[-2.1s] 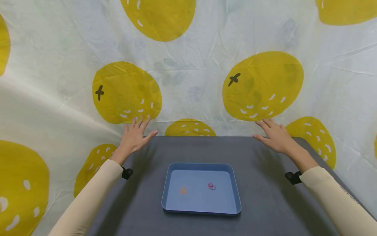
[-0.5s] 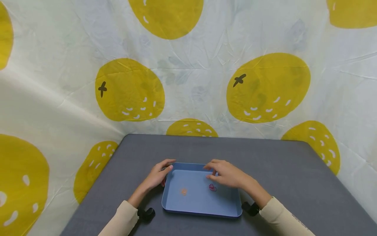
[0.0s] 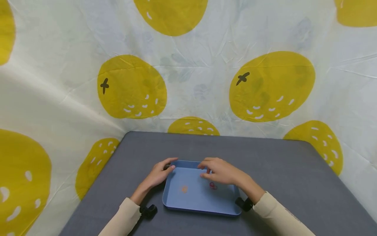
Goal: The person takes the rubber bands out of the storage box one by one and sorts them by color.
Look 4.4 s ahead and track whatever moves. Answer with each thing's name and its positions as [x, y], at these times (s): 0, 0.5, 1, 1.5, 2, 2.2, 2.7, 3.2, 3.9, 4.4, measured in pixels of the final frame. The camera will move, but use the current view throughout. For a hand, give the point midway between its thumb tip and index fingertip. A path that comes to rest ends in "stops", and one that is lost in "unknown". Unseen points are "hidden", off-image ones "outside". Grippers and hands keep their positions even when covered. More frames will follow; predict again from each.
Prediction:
orange rubber band: hidden hidden hidden hidden hidden hidden [184, 184] [196, 171] [236, 163] [246, 166]
right hand: [202, 174] [190, 175] [186, 180] [184, 189] [185, 190] [185, 189] [186, 183] [201, 172] [242, 164] [252, 166]

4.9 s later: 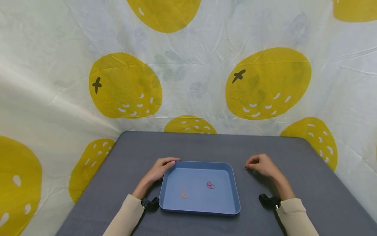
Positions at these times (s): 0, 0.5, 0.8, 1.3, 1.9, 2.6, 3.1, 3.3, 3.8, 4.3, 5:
right hand: [250, 167] [250, 168] [250, 168] [249, 169] [249, 167] [230, 161] [191, 173] [185, 180] [184, 189] stops

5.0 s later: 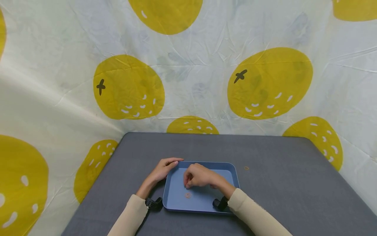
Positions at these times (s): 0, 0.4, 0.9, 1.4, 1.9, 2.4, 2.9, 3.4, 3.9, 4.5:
orange rubber band: [187, 187] [191, 179] [207, 168] [235, 164] [250, 166] stops
right hand: [189, 188] [194, 179] [211, 169] [239, 164] [255, 165] [257, 168] [255, 168] [255, 168] [256, 167] [258, 163]

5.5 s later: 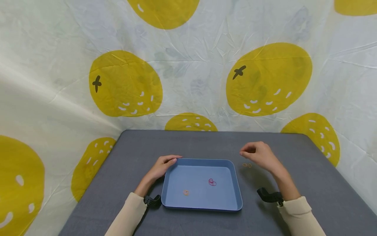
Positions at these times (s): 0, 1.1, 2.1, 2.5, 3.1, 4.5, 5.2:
orange rubber band: hidden hidden hidden [186, 193] [185, 188] [188, 178] [203, 165]
right hand: [244, 155] [198, 171] [188, 194] [188, 193] [187, 187] [192, 179] [207, 166]

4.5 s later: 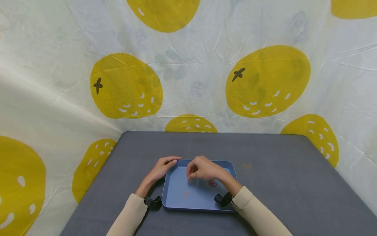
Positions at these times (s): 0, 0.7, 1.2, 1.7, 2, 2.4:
orange rubber band: [188, 179] [203, 166] [219, 161] [233, 159] [242, 158] [246, 161]
right hand: [192, 180] [207, 167] [223, 161] [239, 158] [247, 158] [253, 160]

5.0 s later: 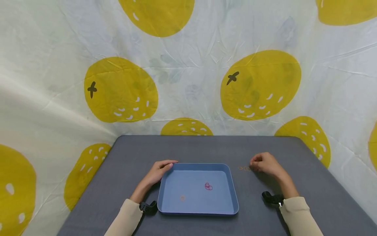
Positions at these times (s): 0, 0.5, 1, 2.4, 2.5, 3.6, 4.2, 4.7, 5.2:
right hand: [255, 166] [251, 161] [247, 160] [202, 171] [198, 173] [188, 197] [187, 196] [184, 197] [185, 194]

